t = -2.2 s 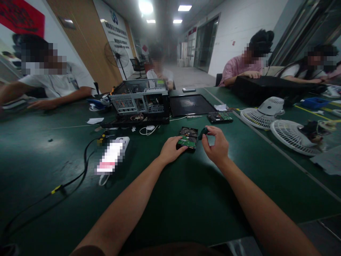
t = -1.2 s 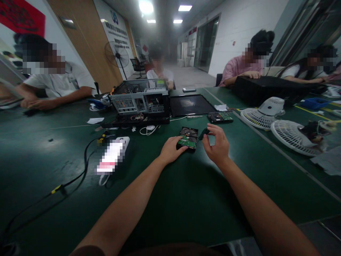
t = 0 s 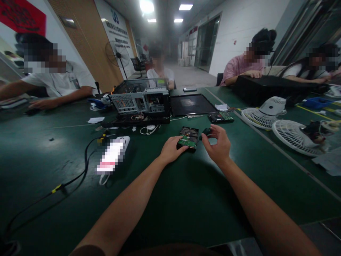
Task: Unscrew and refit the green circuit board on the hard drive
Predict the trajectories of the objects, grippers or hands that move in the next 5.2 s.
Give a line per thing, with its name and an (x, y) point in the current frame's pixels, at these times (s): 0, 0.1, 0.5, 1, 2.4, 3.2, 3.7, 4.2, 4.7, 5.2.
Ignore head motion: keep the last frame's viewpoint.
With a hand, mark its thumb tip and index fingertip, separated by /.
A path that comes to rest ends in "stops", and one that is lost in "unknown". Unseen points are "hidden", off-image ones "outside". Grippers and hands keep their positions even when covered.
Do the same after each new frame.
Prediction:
black hard drive: (189, 138) (189, 138) (188, 138) (189, 136) (185, 145) (192, 138) (188, 141) (192, 139) (249, 131) (239, 127)
green circuit board: (188, 143) (188, 143) (188, 143) hidden (178, 144) (188, 132) (184, 131) (187, 129) (243, 122) (233, 116)
dark green-handled screwdriver: (206, 133) (206, 133) (212, 132) (182, 138) (162, 135) (171, 138) (169, 141) (171, 141) stops
left hand: (187, 147)/(184, 136) (187, 146)/(184, 136) (187, 147)/(184, 136) (186, 140)/(187, 133) (168, 133)/(169, 135) (179, 131)/(180, 138) (176, 131)/(175, 138) (178, 131)/(177, 137) (180, 135)/(182, 136) (180, 137)/(182, 135)
right hand: (204, 136)/(211, 125) (204, 136)/(208, 126) (209, 132)/(216, 125) (189, 141)/(190, 137) (188, 157)/(190, 134) (190, 146)/(201, 133) (198, 134)/(195, 138) (205, 132)/(188, 135) (257, 125)/(247, 124) (243, 121)/(236, 124)

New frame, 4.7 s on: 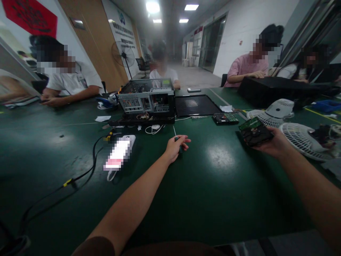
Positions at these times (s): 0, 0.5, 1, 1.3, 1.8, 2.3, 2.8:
black hard drive: (255, 134) (244, 129) (219, 139) (200, 147) (195, 152) (185, 155) (182, 155)
green circuit board: (250, 124) (239, 118) (216, 129) stops
dark green-handled screwdriver: (177, 142) (178, 139) (178, 139) (176, 138) (171, 136) (170, 136) (172, 138)
left hand: (186, 135)/(187, 137) (186, 137)/(187, 135) (186, 137)/(186, 134) (183, 136)/(183, 134) (177, 136)/(177, 133) (175, 137)/(175, 138) (179, 141)/(173, 139)
right hand: (264, 128)/(253, 127) (248, 123)/(242, 126) unknown

